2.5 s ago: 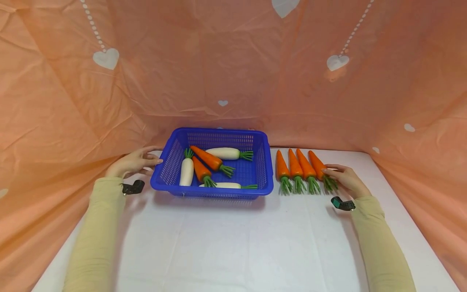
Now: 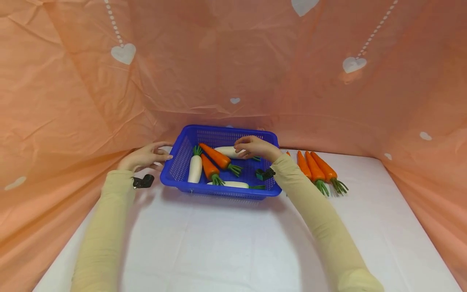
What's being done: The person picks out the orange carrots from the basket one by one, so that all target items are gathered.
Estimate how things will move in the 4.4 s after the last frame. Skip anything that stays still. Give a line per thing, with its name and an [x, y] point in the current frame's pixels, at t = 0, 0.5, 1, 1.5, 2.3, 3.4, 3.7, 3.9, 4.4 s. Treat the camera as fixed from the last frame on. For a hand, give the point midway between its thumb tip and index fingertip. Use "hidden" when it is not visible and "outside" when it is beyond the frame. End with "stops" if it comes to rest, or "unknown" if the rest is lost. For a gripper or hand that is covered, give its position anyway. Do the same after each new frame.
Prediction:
orange toy carrot: [217, 157] [217, 157] [217, 157] [215, 158] [222, 146] [289, 131] [309, 138] [322, 144] [341, 163]
right hand: [233, 146] [226, 154] [218, 158] [217, 161] [225, 149] [293, 134] [314, 140] [327, 147] [345, 168]

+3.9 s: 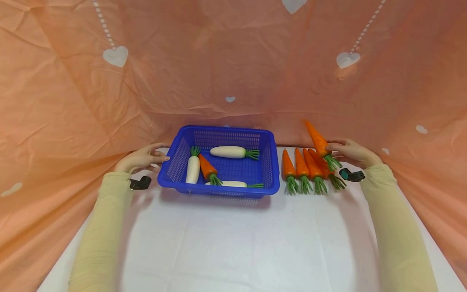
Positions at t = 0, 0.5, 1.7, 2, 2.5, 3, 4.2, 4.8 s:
orange toy carrot: [318, 141] [338, 159] [335, 165] stops
right hand: [324, 144] [342, 164] [341, 167] [342, 167] [349, 166] [346, 170] [346, 167] [342, 144]

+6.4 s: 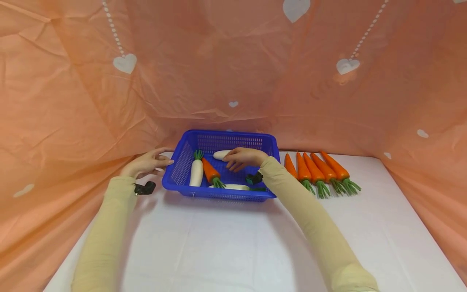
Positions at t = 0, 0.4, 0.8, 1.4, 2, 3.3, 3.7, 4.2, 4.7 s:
orange toy carrot: [211, 172] [211, 172] [211, 172] [210, 172] [218, 169] [340, 137] [360, 155] [356, 166] [351, 166]
right hand: [221, 160] [216, 164] [211, 169] [208, 169] [217, 165] [344, 137] [360, 157] [356, 168] [353, 169]

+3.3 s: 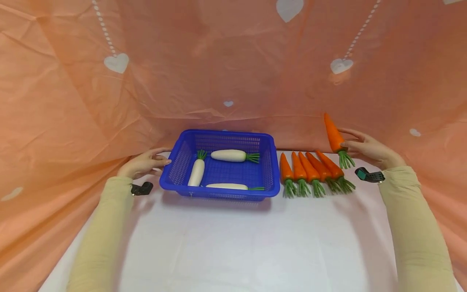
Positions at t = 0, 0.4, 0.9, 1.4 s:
orange toy carrot: [335, 136] [355, 154] [350, 165] [346, 165]
right hand: [338, 136] [355, 156] [350, 168] [348, 169]

